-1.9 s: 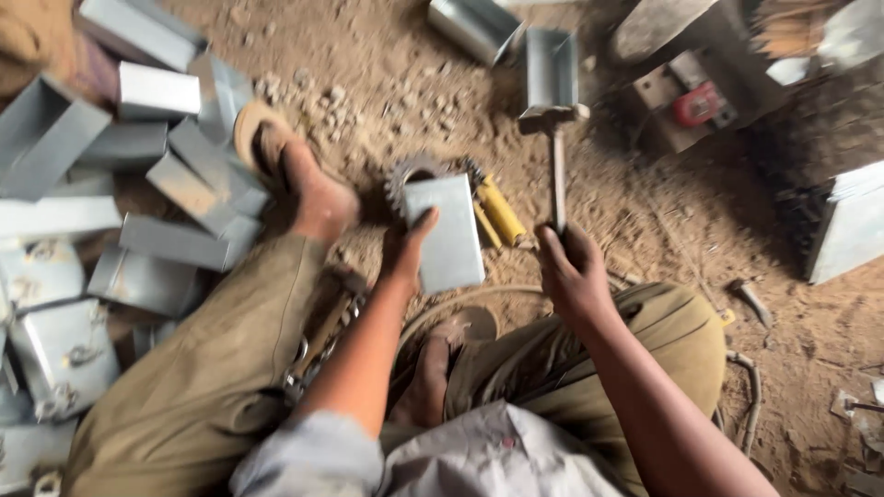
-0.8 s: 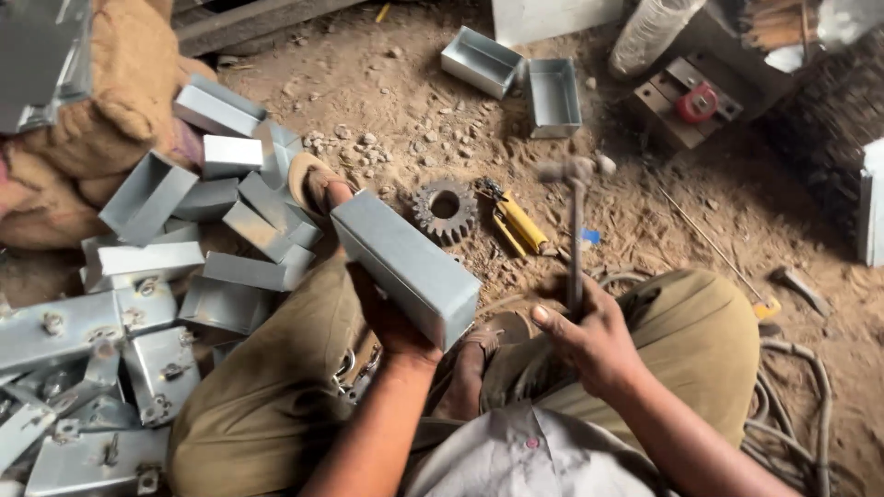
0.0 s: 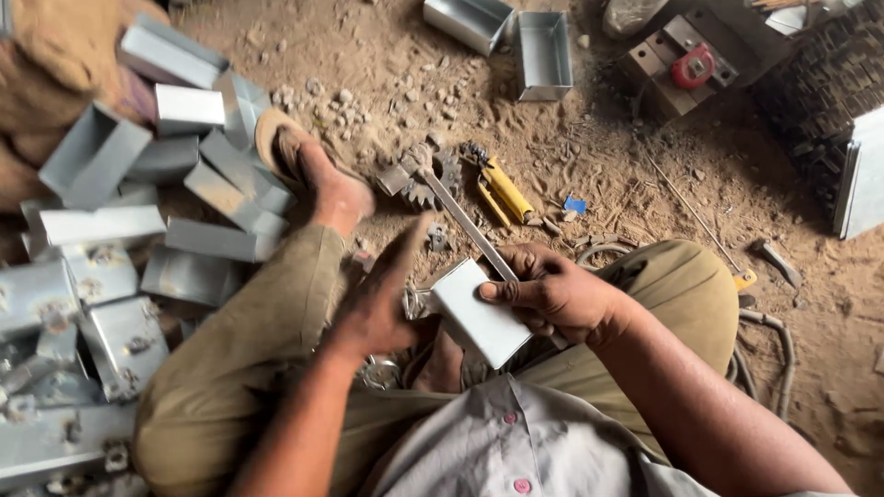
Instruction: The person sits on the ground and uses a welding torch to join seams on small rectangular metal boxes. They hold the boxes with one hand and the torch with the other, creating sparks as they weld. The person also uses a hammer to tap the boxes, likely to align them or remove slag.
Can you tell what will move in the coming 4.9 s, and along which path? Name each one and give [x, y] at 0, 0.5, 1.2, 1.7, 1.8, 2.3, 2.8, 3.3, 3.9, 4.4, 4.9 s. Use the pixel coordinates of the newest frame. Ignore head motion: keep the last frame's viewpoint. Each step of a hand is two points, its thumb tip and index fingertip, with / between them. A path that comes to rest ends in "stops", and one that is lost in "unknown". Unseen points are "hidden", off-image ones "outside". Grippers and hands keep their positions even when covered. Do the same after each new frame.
small rectangular metal box: [481, 312] [466, 230] [452, 208] [460, 183] [465, 186] [448, 218] [440, 236] [413, 210] [404, 175] stops
ball-peen hammer: [459, 218] [555, 116] [414, 199] [541, 171] [595, 174] [537, 262] [657, 244] [512, 255] [503, 279] stops
yellow welding electrode holder with rod and rag: [743, 283] [743, 283] [743, 283] [743, 283] [743, 283] [743, 283] [743, 283] [743, 283] [743, 283] [753, 332] [867, 224]
left hand: [418, 319]/[415, 225] [465, 246]/[467, 242] [437, 207]/[452, 209] [459, 224]/[433, 194] [457, 230]/[436, 203] [443, 242]/[436, 241] [438, 258]/[419, 253] [422, 227]/[425, 201] [432, 206]/[429, 140] [423, 198]/[412, 140] [414, 191]/[407, 144]
right hand: [484, 290]/[479, 280] [577, 183]/[572, 178] [456, 227]/[451, 224] [565, 235]/[561, 232] [598, 239]/[598, 235] [575, 315]/[571, 301] [626, 293]/[622, 290] [502, 300]/[503, 298] [795, 338]/[780, 348] [713, 348]/[697, 342] [821, 244]/[803, 222]

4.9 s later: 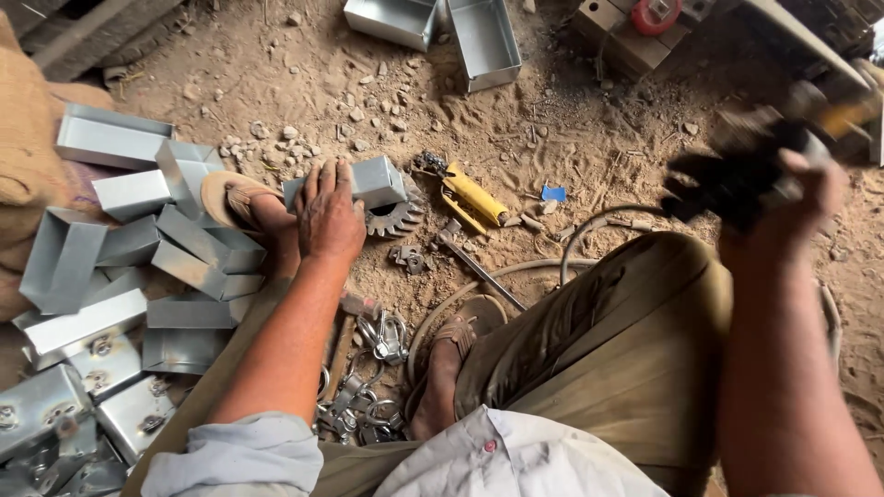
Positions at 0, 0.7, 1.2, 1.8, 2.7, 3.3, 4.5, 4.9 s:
yellow welding electrode holder with rod and rag: [787, 145] [513, 258] [491, 267] [494, 263] [499, 262] [495, 255] [488, 263] [510, 267]
left hand: [360, 203]/[336, 158] [363, 205]/[335, 164] [349, 213]/[333, 162] [358, 223]/[330, 162] [362, 224]/[334, 162] [381, 229]/[328, 165] [349, 210]/[333, 166] [371, 223]/[330, 172]
right hand: [782, 152]/[762, 128] [489, 251]/[530, 222] [476, 265]/[511, 225] [478, 261]/[517, 222] [479, 260]/[513, 219] [478, 258]/[509, 218] [486, 262]/[513, 224] [497, 266]/[558, 203]

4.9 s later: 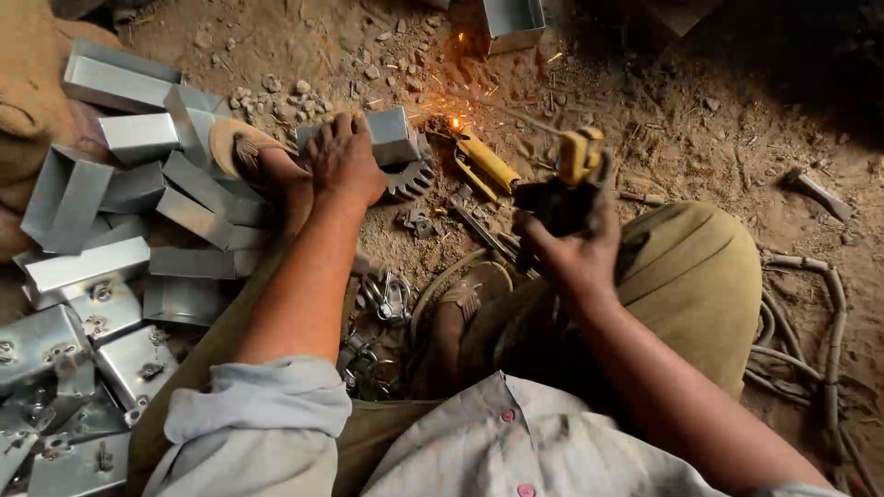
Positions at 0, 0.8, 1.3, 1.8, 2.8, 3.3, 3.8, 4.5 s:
yellow welding electrode holder with rod and rag: [572, 182] [583, 231] [580, 232] [581, 232] [592, 229] [577, 227] [572, 228] [605, 224]
left hand: [394, 174]/[354, 119] [370, 176]/[356, 117] [366, 172]/[353, 116] [367, 171]/[353, 114] [365, 166]/[354, 114] [367, 174]/[354, 114] [361, 170]/[351, 118] [356, 169]/[352, 121]
right hand: [527, 220]/[598, 155] [533, 268]/[564, 231] [528, 268]/[559, 231] [531, 267]/[563, 225] [534, 264]/[575, 225] [527, 264]/[553, 229] [522, 265]/[545, 232] [549, 254]/[584, 223]

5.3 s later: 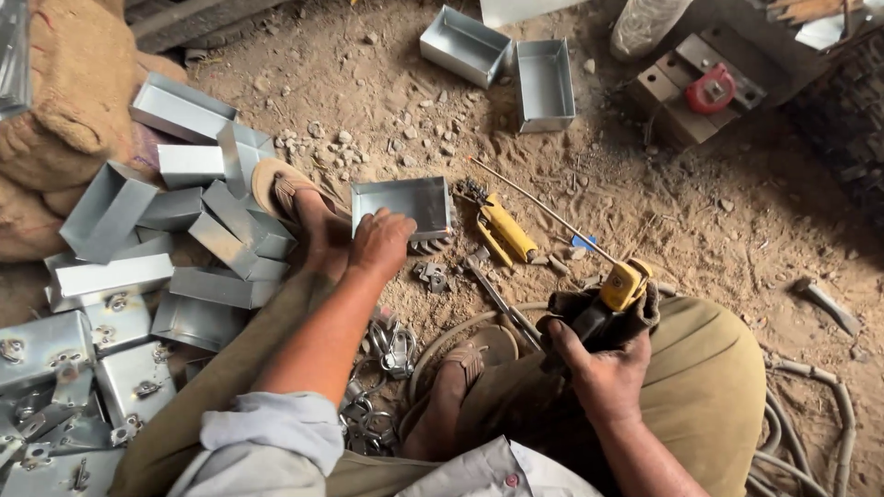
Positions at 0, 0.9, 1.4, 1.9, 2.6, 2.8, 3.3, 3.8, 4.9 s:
small rectangular metal box: [401, 208] [403, 189] [404, 185] [404, 185] [404, 187] [404, 186] [403, 188] [403, 188] [403, 178]
yellow welding electrode holder with rod and rag: [609, 305] [617, 304] [618, 307] [619, 308] [614, 308] [613, 306] [619, 308] [626, 308] [630, 309]
left hand: [402, 228]/[404, 245] [428, 236]/[412, 187] [421, 237]/[413, 181] [420, 234]/[414, 180] [415, 235]/[414, 184] [414, 234]/[414, 184] [408, 230]/[410, 185] [408, 235]/[413, 184] [395, 185]/[394, 180]
right hand: [558, 326]/[590, 300] [565, 331]/[603, 301] [567, 334]/[596, 309] [567, 335]/[595, 310] [563, 337]/[594, 311] [562, 335]/[594, 308] [566, 334]/[594, 309] [572, 331]/[601, 308] [578, 331]/[606, 310]

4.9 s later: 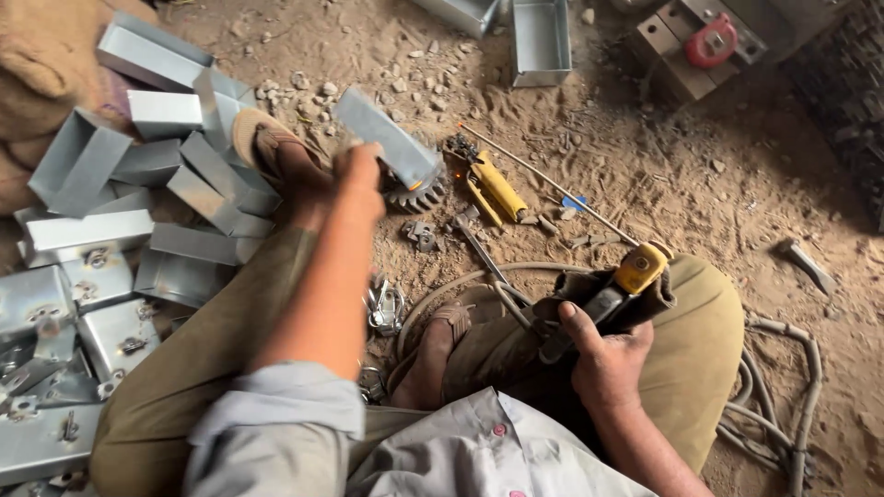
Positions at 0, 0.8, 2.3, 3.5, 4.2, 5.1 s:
small rectangular metal box: [385, 138] [405, 145] [401, 149] [396, 127] [395, 117] [398, 124]
yellow welding electrode holder with rod and rag: [623, 287] [607, 284] [652, 299] [587, 271] [592, 267] [604, 266]
left hand: [376, 146]/[376, 140] [404, 149]/[404, 125] [411, 190]/[401, 114] [417, 169]/[400, 103] [421, 159]/[404, 99] [418, 168]/[403, 104]
right hand: [568, 308]/[598, 287] [555, 306]/[594, 280] [593, 314]/[617, 295] [534, 298]/[582, 258] [534, 294]/[594, 242] [547, 292]/[591, 262]

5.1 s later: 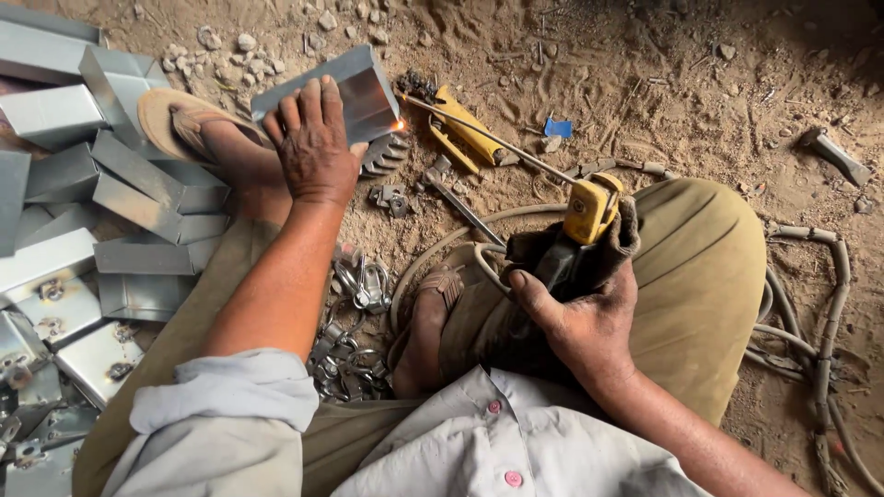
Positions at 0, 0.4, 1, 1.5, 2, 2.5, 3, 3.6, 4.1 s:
small rectangular metal box: [327, 101] [330, 110] [343, 131] [348, 132] [354, 124] [362, 119] [352, 137] [357, 139] [367, 135]
ball-peen hammer: [467, 213] [467, 213] [467, 213] [467, 213] [467, 213] [467, 213] [467, 213] [450, 200] [433, 201]
yellow welding electrode holder with rod and rag: [580, 235] [583, 238] [593, 223] [560, 196] [566, 184] [725, 8] [692, 131] [698, 116] [698, 116]
left hand: [365, 145]/[325, 77] [367, 153]/[327, 91] [361, 178]/[336, 88] [375, 178]/[341, 104] [384, 169]/[340, 87] [398, 162]/[345, 75] [386, 177]/[336, 90] [390, 172]/[340, 80] [366, 134]/[349, 78]
right hand: [518, 278]/[564, 234] [517, 282]/[563, 235] [528, 263]/[574, 220] [499, 242]/[545, 195] [503, 230]/[555, 175] [698, 25]/[701, 13] [656, 93]/[701, 60] [498, 224]/[502, 210] [482, 211]/[490, 217]

